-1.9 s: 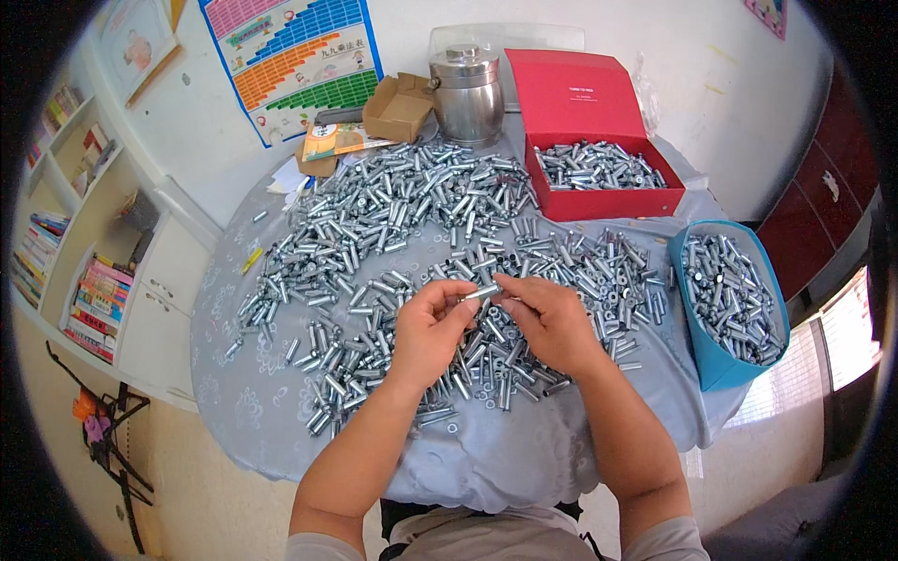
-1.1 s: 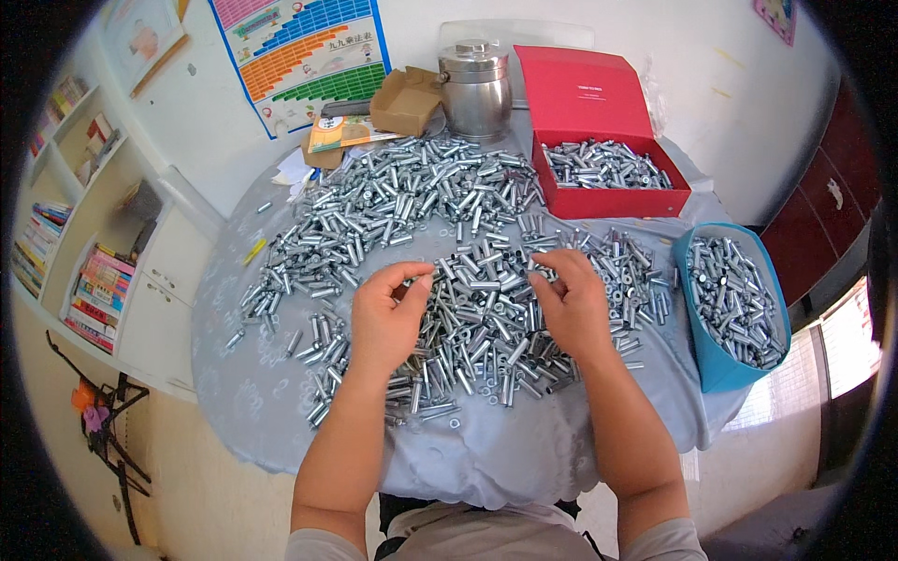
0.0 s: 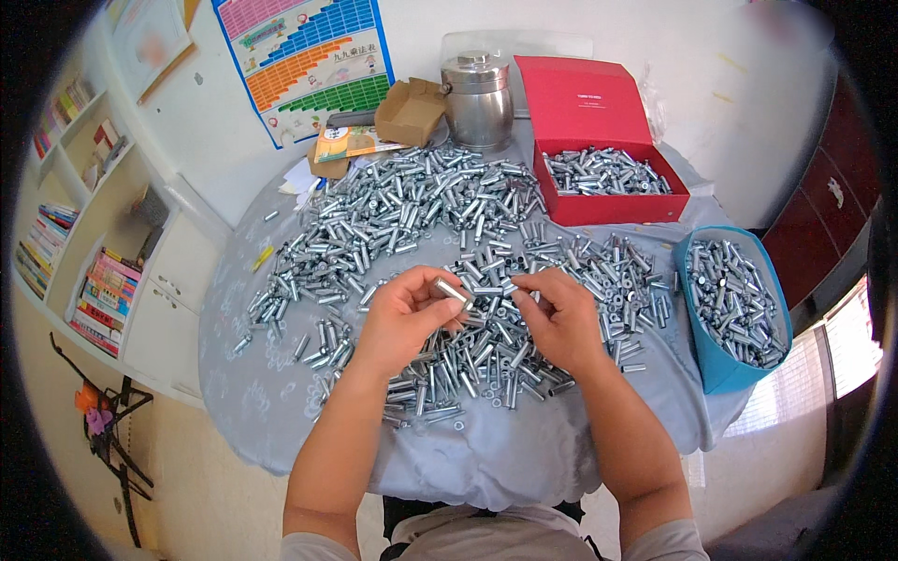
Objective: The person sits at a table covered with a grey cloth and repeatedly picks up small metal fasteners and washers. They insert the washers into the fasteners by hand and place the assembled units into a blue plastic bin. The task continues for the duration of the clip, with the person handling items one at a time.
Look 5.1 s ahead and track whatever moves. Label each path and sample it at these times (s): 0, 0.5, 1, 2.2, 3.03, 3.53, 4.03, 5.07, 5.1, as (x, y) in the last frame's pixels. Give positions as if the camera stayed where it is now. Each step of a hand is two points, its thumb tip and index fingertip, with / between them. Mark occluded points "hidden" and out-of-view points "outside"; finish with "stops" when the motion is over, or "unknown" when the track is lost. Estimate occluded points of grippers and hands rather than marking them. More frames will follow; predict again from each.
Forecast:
silver sleeve anchor bolt: (450, 290) (486, 296) (493, 298) (494, 299) (481, 293) (494, 305) hidden hidden hidden
left hand: (455, 305)/(461, 282) (477, 302)/(481, 283) (475, 306)/(481, 295) (475, 304)/(481, 294) (459, 290)/(466, 300) (482, 309)/(482, 304) (465, 295)/(470, 282) (466, 301)/(474, 288) (469, 297)/(478, 285)
right hand: (520, 297)/(520, 282) (512, 302)/(507, 296) (511, 304)/(510, 291) (511, 303)/(508, 291) (516, 300)/(517, 270) (509, 311)/(508, 295) (550, 276)/(554, 257) (521, 291)/(517, 300) (520, 291)/(515, 304)

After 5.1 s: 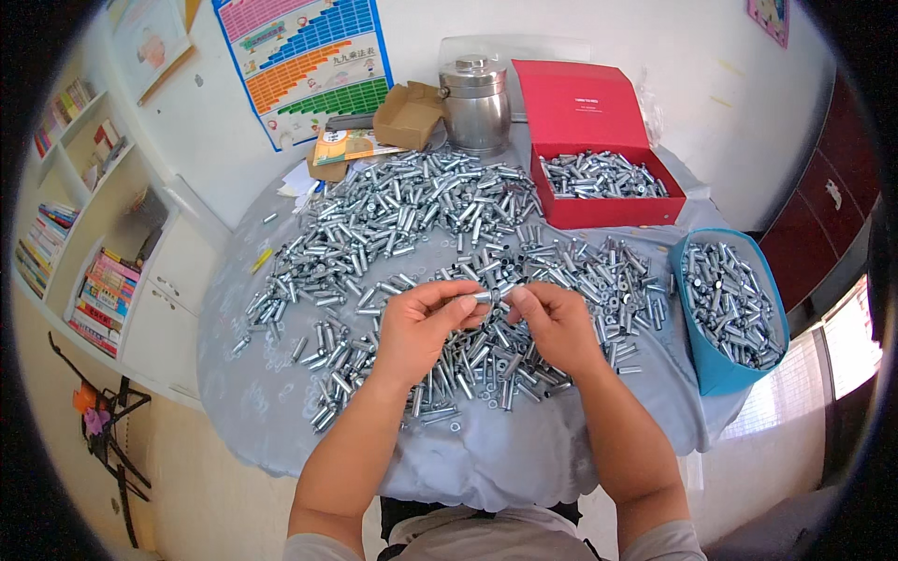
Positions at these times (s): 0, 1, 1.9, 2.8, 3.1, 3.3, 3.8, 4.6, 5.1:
silver sleeve anchor bolt: hidden hidden hidden hidden hidden hidden hidden (383, 312) (491, 298)
left hand: (467, 299)/(476, 287) (472, 312)/(479, 301) (471, 308)/(477, 301) (447, 288)/(456, 310) (468, 301)/(470, 299) (472, 307)/(473, 302) (488, 315)/(492, 300) (391, 319)/(385, 304) (479, 304)/(480, 290)
right hand: (517, 293)/(513, 306) (509, 309)/(506, 298) (508, 307)/(505, 295) (519, 303)/(514, 287) (507, 309)/(502, 292) (504, 312)/(501, 292) (543, 285)/(543, 269) (528, 292)/(529, 279) (520, 292)/(516, 310)

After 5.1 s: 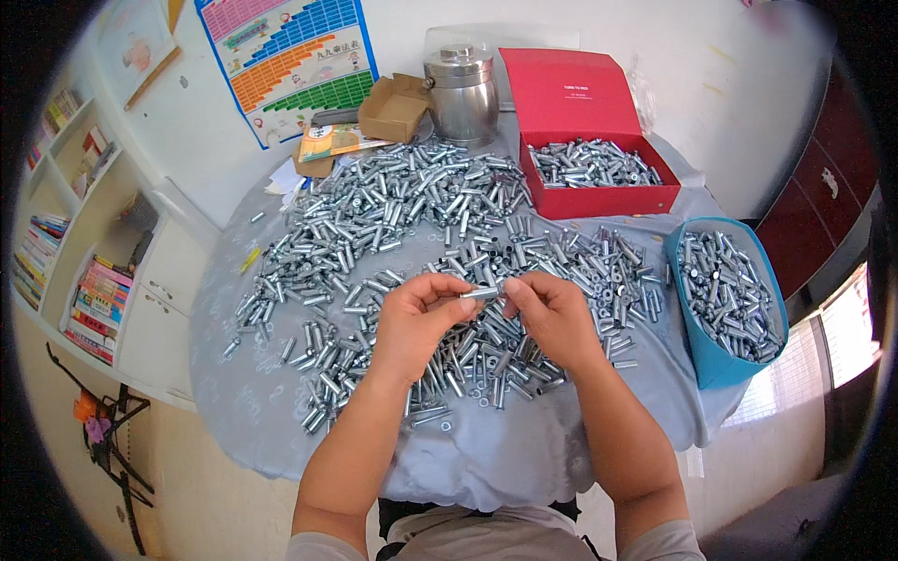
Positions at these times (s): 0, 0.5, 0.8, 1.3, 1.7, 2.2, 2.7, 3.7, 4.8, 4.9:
left hand: (467, 299)/(468, 285) (459, 302)/(464, 291) (463, 303)/(466, 293) (459, 300)/(464, 291) (455, 292)/(461, 307) (453, 287)/(458, 310) (467, 302)/(469, 298) (365, 304)/(370, 288) (470, 302)/(474, 297) (469, 302)/(472, 296)
right hand: (509, 287)/(506, 305) (502, 302)/(500, 293) (501, 303)/(499, 288) (500, 305)/(497, 291) (503, 311)/(501, 292) (502, 313)/(500, 294) (497, 312)/(492, 282) (517, 291)/(517, 276) (501, 299)/(502, 286) (502, 297)/(503, 277)

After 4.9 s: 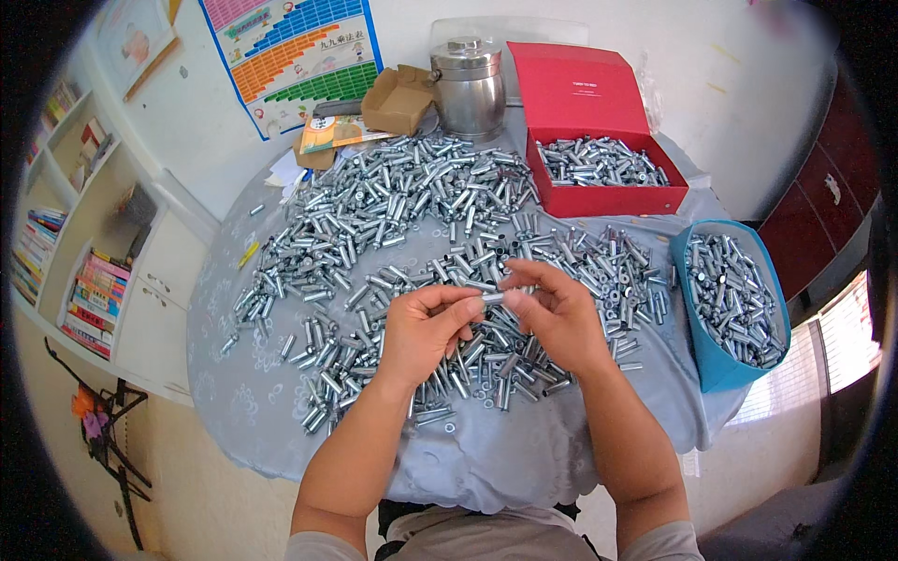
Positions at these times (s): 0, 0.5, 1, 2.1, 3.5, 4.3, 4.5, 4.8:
left hand: (474, 301)/(477, 295) (468, 298)/(472, 293) (469, 298)/(472, 293) (469, 294)/(470, 294) (412, 413)/(393, 399) (472, 303)/(477, 293) stops
right hand: (508, 297)/(509, 276) (507, 302)/(504, 286) (506, 305)/(502, 290) (501, 307)/(499, 278) (524, 286)/(524, 269) (508, 302)/(507, 297) (506, 308)/(506, 287) (507, 305)/(508, 275)

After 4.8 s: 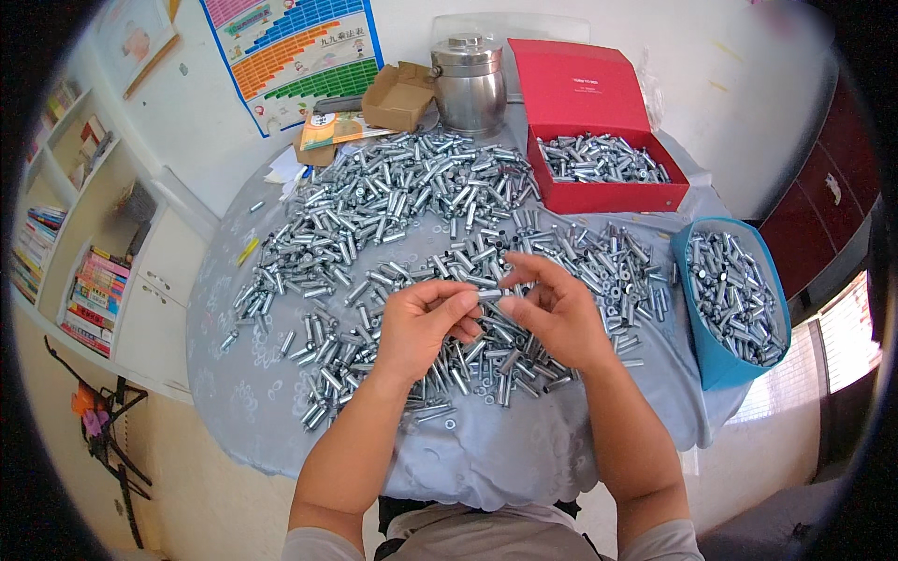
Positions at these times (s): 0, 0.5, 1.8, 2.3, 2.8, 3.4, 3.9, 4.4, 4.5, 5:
silver sleeve anchor bolt: hidden hidden hidden hidden hidden hidden (388, 386) (432, 324) (469, 304) (487, 289)
left hand: (467, 295)/(474, 290) (466, 294)/(472, 290) (460, 279)/(466, 307) (454, 276)/(461, 298) (474, 293)/(475, 288) (433, 270)/(442, 263) (389, 398)/(395, 378) (442, 340)/(442, 324) (457, 306)/(462, 294) (472, 295)/(474, 278)
right hand: (508, 301)/(509, 271) (505, 301)/(505, 283) (507, 299)/(503, 289) (527, 290)/(519, 268) (504, 306)/(503, 284) (531, 279)/(534, 260) (510, 291)/(512, 275) (507, 289)/(507, 287) (511, 282)/(506, 294) (516, 281)/(513, 270)

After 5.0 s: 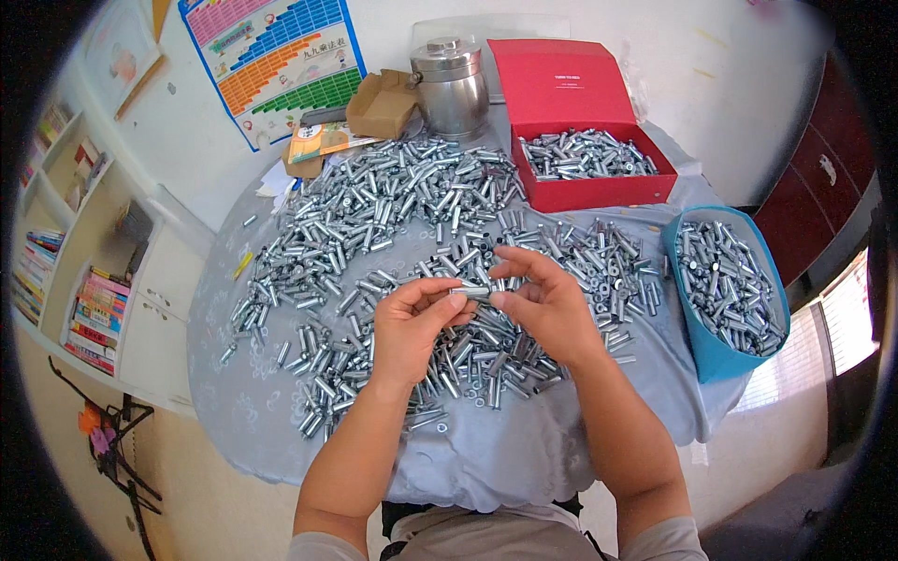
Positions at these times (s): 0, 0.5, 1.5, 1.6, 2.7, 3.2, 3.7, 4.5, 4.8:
silver sleeve anchor bolt: hidden hidden hidden hidden hidden (385, 366) (440, 307) (476, 290) (476, 287)
right hand: (499, 282)/(497, 272) (496, 295)/(492, 282) (498, 301)/(496, 284) (499, 301)/(497, 283) (523, 275)/(523, 252) (506, 285)/(507, 269) (496, 283)/(496, 289) (500, 292)/(496, 277) (498, 294)/(496, 276)

